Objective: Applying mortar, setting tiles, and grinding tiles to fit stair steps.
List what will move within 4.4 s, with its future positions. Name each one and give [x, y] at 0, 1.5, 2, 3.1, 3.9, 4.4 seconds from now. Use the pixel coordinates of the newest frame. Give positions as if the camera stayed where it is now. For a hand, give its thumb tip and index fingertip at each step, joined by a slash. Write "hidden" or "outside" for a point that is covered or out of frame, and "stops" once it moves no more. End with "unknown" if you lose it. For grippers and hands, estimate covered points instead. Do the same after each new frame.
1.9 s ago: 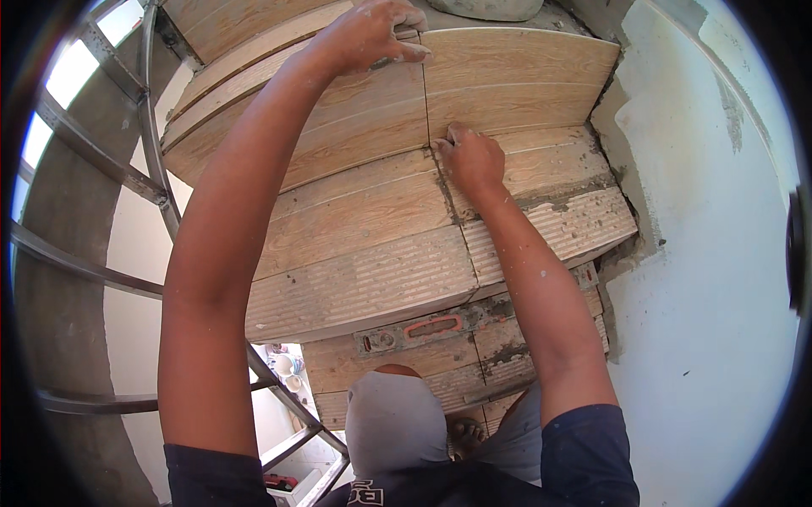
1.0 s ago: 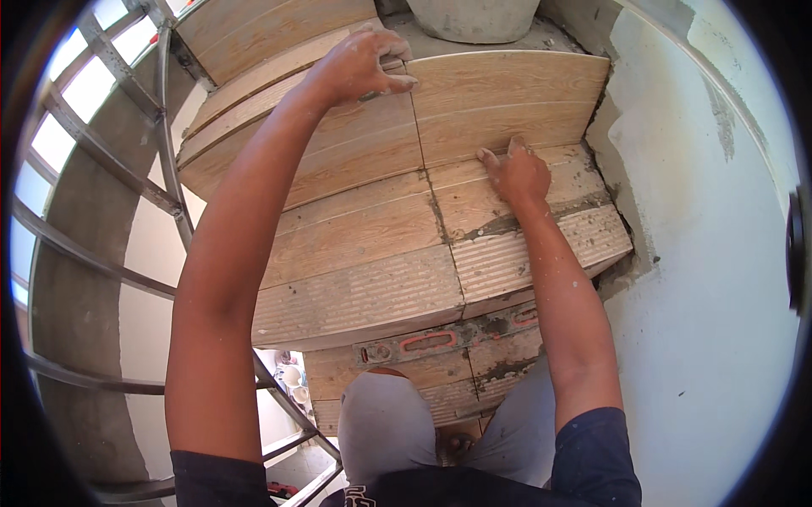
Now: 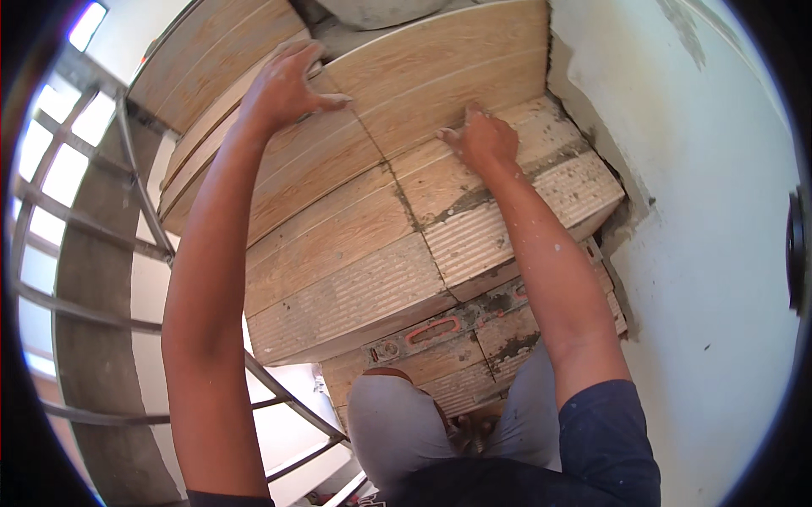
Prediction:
left hand: [341, 100]/[320, 44] [328, 42]/[322, 52] [338, 52]/[328, 62] [333, 59]/[331, 54] [315, 68]/[329, 56] [316, 57]/[318, 59]

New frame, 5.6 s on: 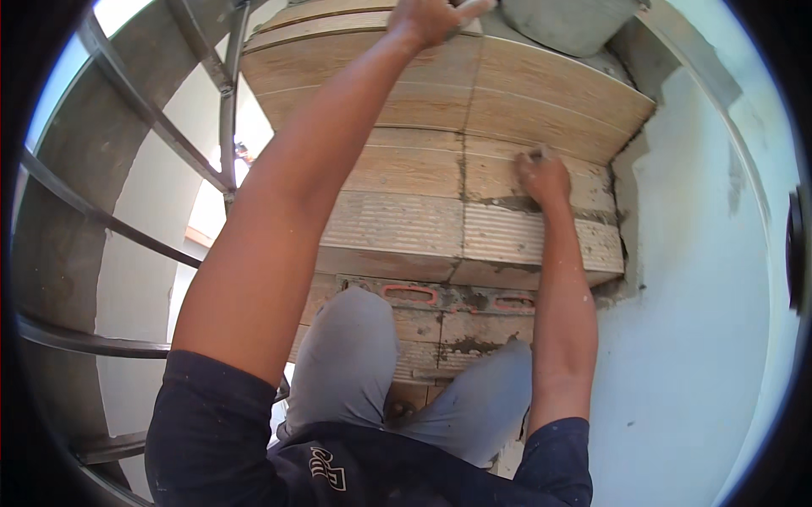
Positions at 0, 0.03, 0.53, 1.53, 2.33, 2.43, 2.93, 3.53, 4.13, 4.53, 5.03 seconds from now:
rubber mallet: hidden hidden [545, 376] [527, 369] [615, 257] [578, 224] [517, 137] [517, 130] [546, 326] [526, 333] [533, 334]
left hand: outside/[471, 6] [497, 3]/[468, 11] [464, 177]/[465, 147] [466, 179]/[465, 151] [469, 183]/[467, 155] [469, 180]/[468, 153] [471, 182]/[471, 154] [471, 183]/[470, 153] [471, 179]/[469, 154] [466, 175]/[459, 153] [460, 173]/[456, 153]
right hand: [524, 153]/[539, 157] [521, 157]/[534, 159] [455, 352]/[470, 328] [512, 357]/[500, 361] [588, 288]/[613, 273] [575, 259]/[590, 245] [527, 173]/[535, 156] [525, 169]/[534, 146] [539, 350]/[544, 349] [517, 354]/[531, 353] [519, 350]/[538, 348]

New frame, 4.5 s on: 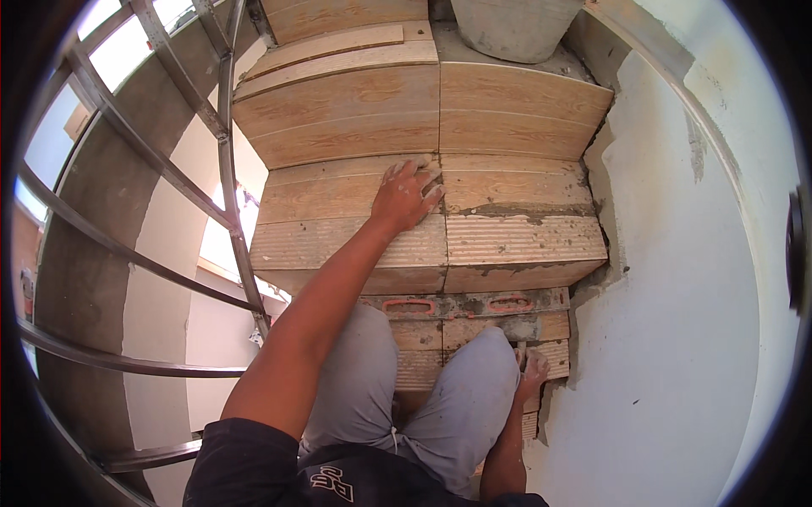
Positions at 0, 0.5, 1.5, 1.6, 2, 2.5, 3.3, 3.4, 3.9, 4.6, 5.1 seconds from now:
wood-look ceramic tile: [521, 110] [521, 110] [541, 113] [540, 117] [556, 128] [415, 23] outside outside hidden hidden hidden
rubber mallet: [521, 330] [529, 330] [540, 330] [540, 330] [540, 330] [540, 330] hidden hidden hidden hidden hidden
left hand: [442, 191]/[434, 171] [436, 190]/[431, 171] [543, 110]/[540, 77] [543, 111]/[532, 86] [530, 110]/[516, 97] [358, 19]/[326, 45] unknown
right hand: [518, 352]/[532, 350] [520, 348]/[539, 344] [514, 358]/[544, 347] [516, 368]/[544, 364] [469, 497]/[479, 497] [506, 480]/[510, 475] unknown

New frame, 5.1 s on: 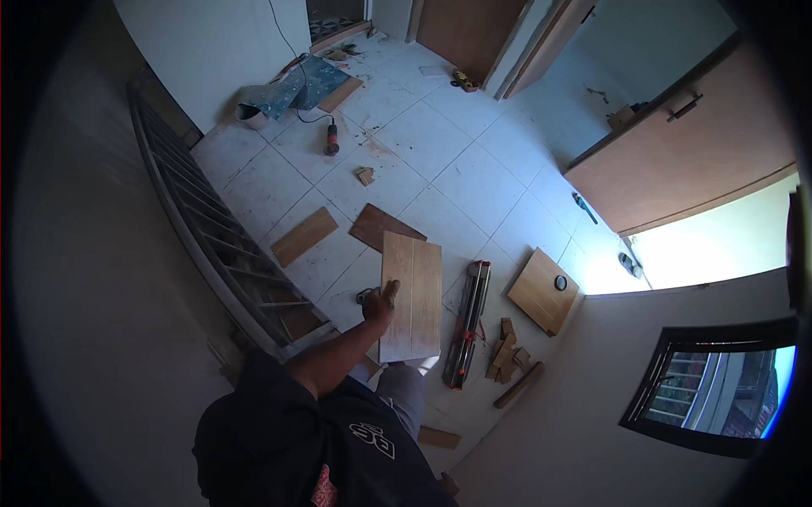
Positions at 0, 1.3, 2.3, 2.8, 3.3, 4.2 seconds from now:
wood-look ceramic tile: [411, 297] [316, 138] [260, 102] stops
red and black angle grinder: [332, 138] [332, 138] [328, 151] [322, 128] [275, 56] [314, 48]
left hand: [397, 281]/[385, 296] [306, 134]/[311, 151] [247, 102]/[251, 110] [253, 120]/[252, 128] [280, 54]/[269, 64] [317, 55]/[311, 55]
right hand: [448, 468]/[449, 469] [443, 89]/[446, 94] [328, 145]/[326, 146] [323, 119]/[325, 120] [268, 55]/[271, 58] [318, 43]/[308, 48]

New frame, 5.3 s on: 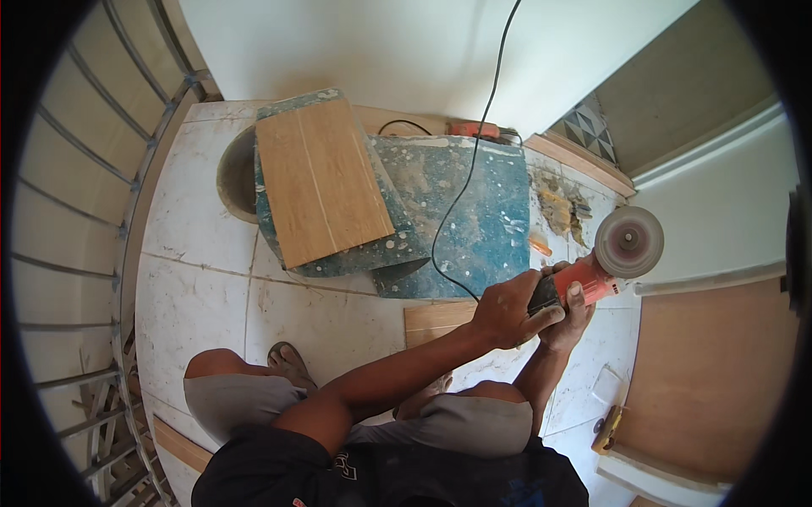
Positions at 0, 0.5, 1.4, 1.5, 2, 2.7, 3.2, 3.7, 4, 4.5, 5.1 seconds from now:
red and black angle grinder: [590, 274] [525, 285] [447, 267] [446, 269] [441, 271] [442, 271] [440, 270] [438, 268] [438, 263] stops
left hand: [560, 313]/[538, 284] [305, 189]/[274, 184] [311, 214]/[276, 217] [310, 213]/[276, 218] [305, 212]/[279, 221] [302, 211]/[287, 227] [296, 211]/[289, 228] stops
right hand: [584, 291]/[583, 259] [514, 299]/[513, 265] [440, 287]/[444, 262] [438, 288]/[443, 262] [434, 291]/[440, 261] [434, 291]/[440, 261] [432, 289]/[439, 263] [432, 286]/[439, 264] [432, 281]/[439, 260] [434, 283]/[441, 261] [431, 276]/[437, 255]

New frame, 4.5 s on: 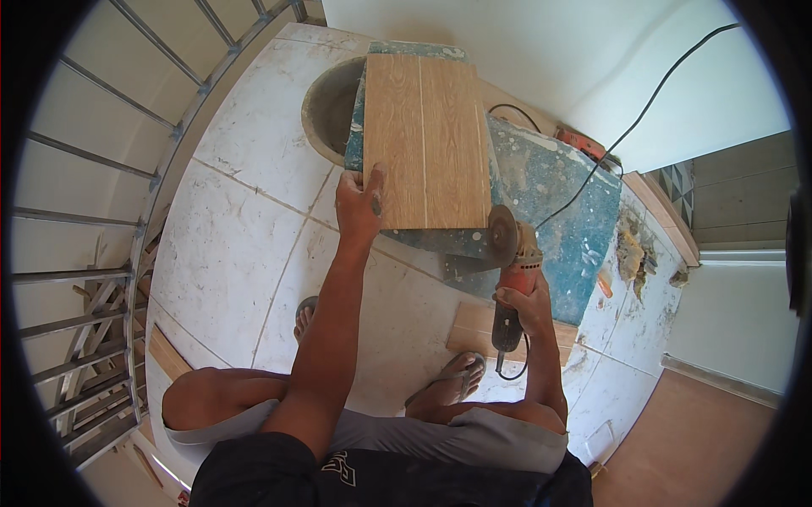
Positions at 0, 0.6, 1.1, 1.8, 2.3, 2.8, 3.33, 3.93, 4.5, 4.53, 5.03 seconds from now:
red and black angle grinder: [516, 275] [516, 269] [513, 264] [515, 254] [515, 253] [513, 248] [511, 248] [514, 239] [513, 233] stops
left hand: [380, 165]/[371, 183] [380, 166]/[370, 184] [377, 164]/[370, 183] [373, 164]/[368, 181] [366, 164]/[366, 187] stops
right hand: [502, 290]/[514, 268] [502, 282]/[512, 261] [502, 277]/[511, 253] [502, 269]/[510, 246] [503, 269]/[510, 245] [502, 265]/[511, 238] [500, 264]/[508, 236] [501, 255]/[509, 228] [500, 249]/[508, 226] [500, 249]/[508, 225] [501, 243]/[508, 217]

